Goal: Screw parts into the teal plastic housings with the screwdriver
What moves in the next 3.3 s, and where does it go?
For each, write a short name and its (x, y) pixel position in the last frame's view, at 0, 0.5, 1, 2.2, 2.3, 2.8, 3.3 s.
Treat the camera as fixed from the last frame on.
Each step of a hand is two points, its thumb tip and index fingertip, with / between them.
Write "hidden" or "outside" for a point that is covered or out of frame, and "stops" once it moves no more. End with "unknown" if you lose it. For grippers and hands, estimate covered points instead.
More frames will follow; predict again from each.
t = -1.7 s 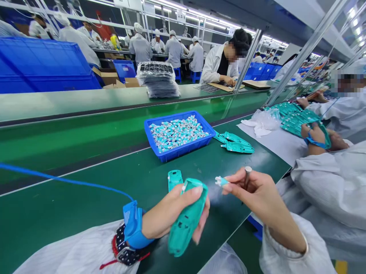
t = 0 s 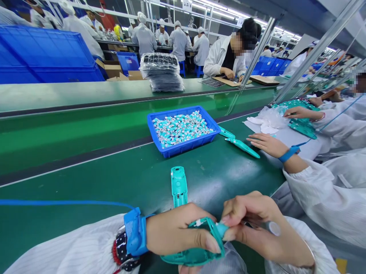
teal plastic housing: (194, 245) (229, 170) (220, 166) hidden hidden hidden hidden
small teal and white part: (221, 228) (233, 145) hidden hidden hidden hidden hidden
thin metal screwdriver: (266, 226) (248, 160) (201, 171) (195, 182) (195, 183) (172, 180) (178, 180)
left hand: (230, 247)/(211, 257) (185, 165)/(176, 167) (189, 169)/(180, 171) (191, 169)/(185, 169) (191, 169)/(184, 169) (191, 170)/(185, 172) (191, 169)/(184, 172)
right hand: (222, 245)/(233, 240) (240, 147)/(239, 144) (217, 154)/(206, 179) (196, 163)/(210, 186) (194, 166)/(210, 187) (157, 166)/(190, 183) (172, 165)/(199, 182)

